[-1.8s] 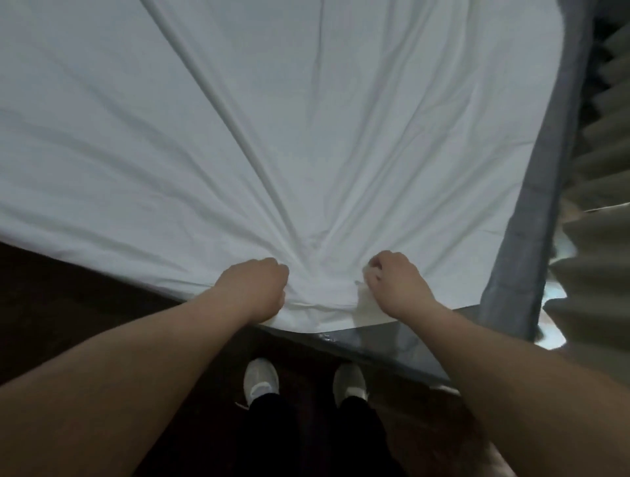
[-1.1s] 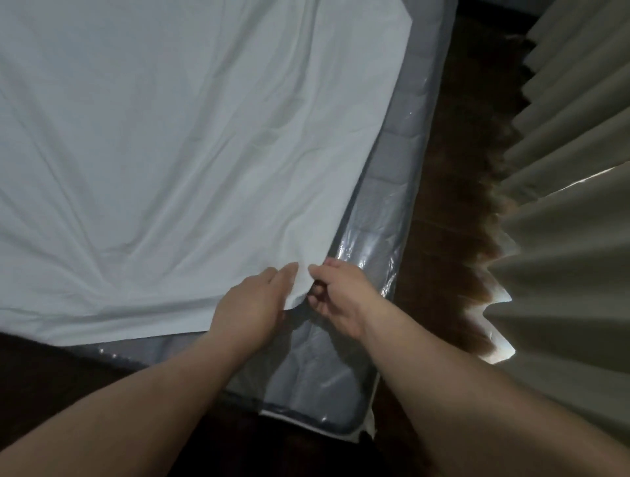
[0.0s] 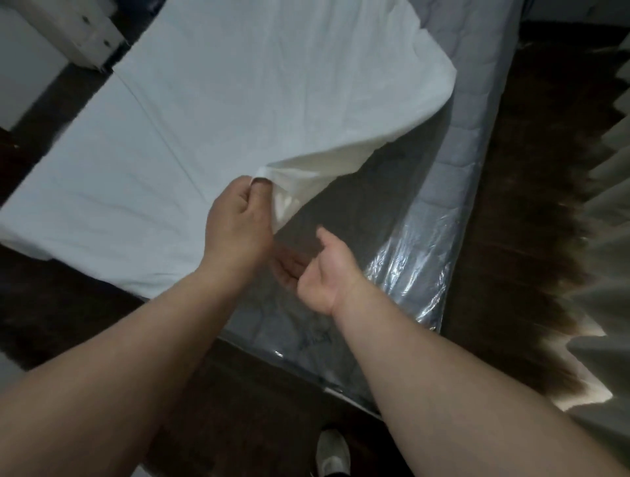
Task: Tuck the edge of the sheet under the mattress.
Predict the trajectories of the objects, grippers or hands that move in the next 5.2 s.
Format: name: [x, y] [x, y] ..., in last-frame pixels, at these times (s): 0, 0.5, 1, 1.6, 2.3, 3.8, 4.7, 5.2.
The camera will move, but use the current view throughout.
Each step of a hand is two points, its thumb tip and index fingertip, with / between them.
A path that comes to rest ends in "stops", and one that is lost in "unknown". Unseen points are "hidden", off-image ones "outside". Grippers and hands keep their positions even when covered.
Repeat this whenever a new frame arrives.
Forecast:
white bed sheet: [236, 113] [222, 77] [219, 105] [228, 123] [218, 136] [304, 232] [299, 269] [297, 260]
left hand: [260, 178]/[268, 206] [215, 134]/[212, 175] [232, 220]/[228, 234] [332, 204]/[333, 224] [332, 252]/[303, 256] [322, 340]/[328, 346] [286, 449]/[285, 453] [347, 382]/[348, 339]
right hand: [314, 226]/[291, 238] [283, 159]/[254, 170] [332, 214]/[343, 184] [327, 273]/[324, 246] [415, 195]/[424, 172] [405, 372]/[399, 370] [399, 420]/[393, 417] [427, 331]/[431, 336]

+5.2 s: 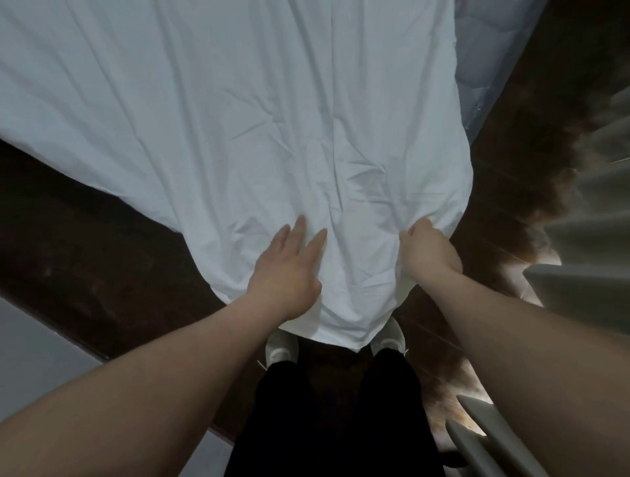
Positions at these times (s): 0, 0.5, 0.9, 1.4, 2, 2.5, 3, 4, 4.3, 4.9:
white bed sheet: [266, 123] outside outside outside outside outside outside outside outside hidden
left hand: [311, 275]/[320, 229] [408, 299]/[400, 287] outside unknown
right hand: [411, 232]/[415, 238] [488, 282]/[489, 300] outside unknown

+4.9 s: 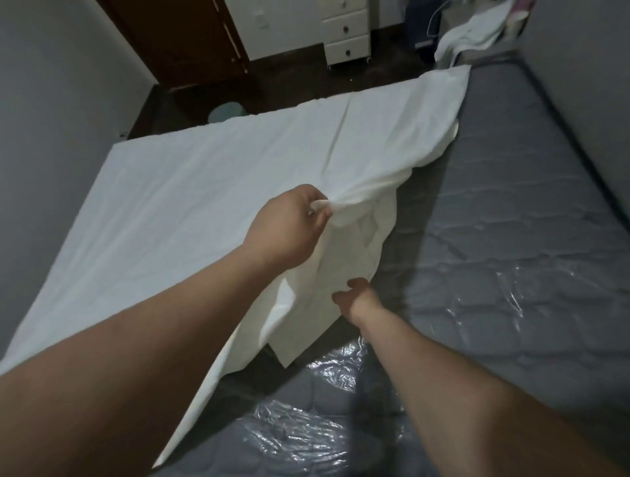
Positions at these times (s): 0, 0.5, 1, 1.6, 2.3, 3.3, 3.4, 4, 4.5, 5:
white bed sheet: [217, 207] [220, 238] [234, 266] [278, 254] [415, 275] [572, 356] [585, 355] [616, 382] [576, 395] [427, 365]
left hand: [325, 203]/[324, 206] [254, 283]/[249, 261] [311, 362]/[319, 341] [381, 361]/[379, 320] outside outside outside outside outside outside
right hand: [331, 296]/[349, 286] [333, 317]/[330, 311] [334, 300]/[332, 303] [465, 307]/[444, 313] outside outside outside outside outside outside

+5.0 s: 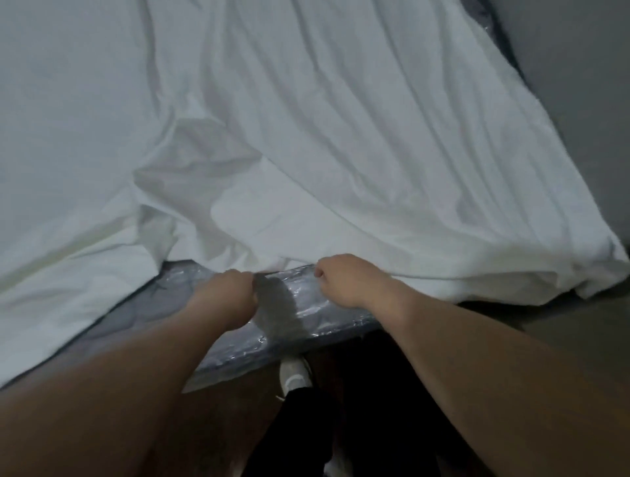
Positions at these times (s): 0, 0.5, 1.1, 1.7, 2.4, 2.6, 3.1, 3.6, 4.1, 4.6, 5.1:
white bed sheet: [276, 143] [203, 161] [226, 161] [176, 173] [152, 231] [128, 252] [43, 286] outside outside outside [40, 371]
left hand: [250, 292]/[251, 285] [193, 253]/[186, 206] [228, 269]/[202, 240] [184, 309]/[176, 331] [156, 387]/[161, 382] [127, 382]/[129, 368] outside/[42, 353] outside/[17, 310] outside outside outside
right hand: [327, 278]/[320, 279] [306, 237]/[293, 212] [299, 225]/[296, 235] [290, 252]/[313, 264] [280, 331]/[284, 321] [201, 361]/[204, 333] [123, 333]/[117, 340] [25, 307]/[38, 321] [46, 339]/[63, 324] [76, 465]/[83, 445] [281, 396]/[275, 354]

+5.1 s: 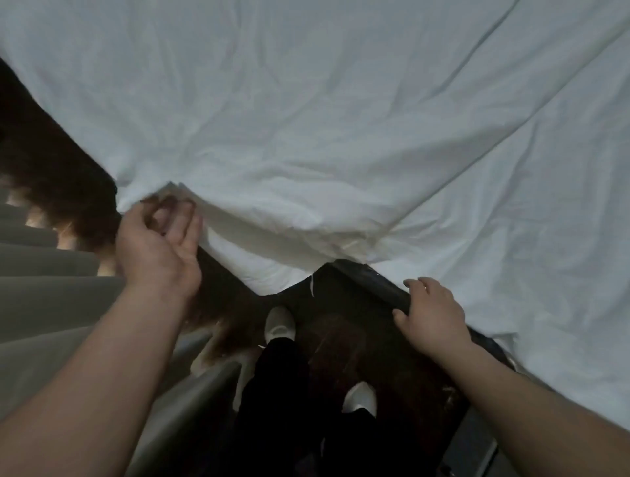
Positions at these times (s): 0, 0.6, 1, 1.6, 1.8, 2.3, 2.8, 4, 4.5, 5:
white bed sheet: [345, 138] [345, 138] [433, 159] [515, 142] [512, 128] [542, 154] [530, 203] outside outside outside
left hand: [154, 203]/[165, 197] [305, 267]/[306, 264] [393, 301]/[397, 253] [514, 220]/[464, 231] [519, 212]/[459, 215] [477, 210]/[438, 219] [437, 306]/[437, 284] [629, 425]/[610, 417] outside [610, 435]/[611, 387]
right hand: [394, 310]/[407, 282] [394, 285]/[382, 256] [485, 272]/[466, 266] [431, 299]/[422, 290] [455, 236]/[424, 233] [424, 340]/[443, 327] [439, 414]/[438, 416] outside outside outside

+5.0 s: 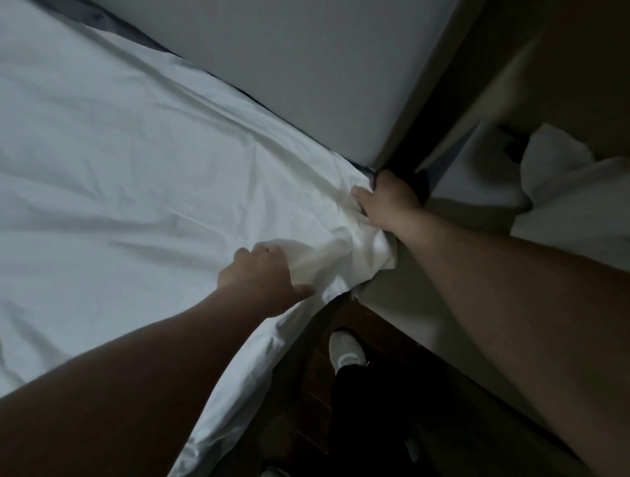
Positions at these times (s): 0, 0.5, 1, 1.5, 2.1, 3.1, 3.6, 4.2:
white bed sheet: [148, 192] [173, 199] [171, 212] [169, 219] [96, 256] outside outside outside
left hand: [314, 288]/[273, 251] [310, 344]/[297, 342] [314, 296]/[275, 276] [300, 294]/[297, 295] [243, 347]/[239, 313] outside outside outside
right hand: [355, 184]/[374, 186] [416, 184]/[426, 179] [341, 227]/[350, 226] [343, 204]/[355, 215] [359, 222]/[360, 225] [147, 467]/[171, 449] outside outside

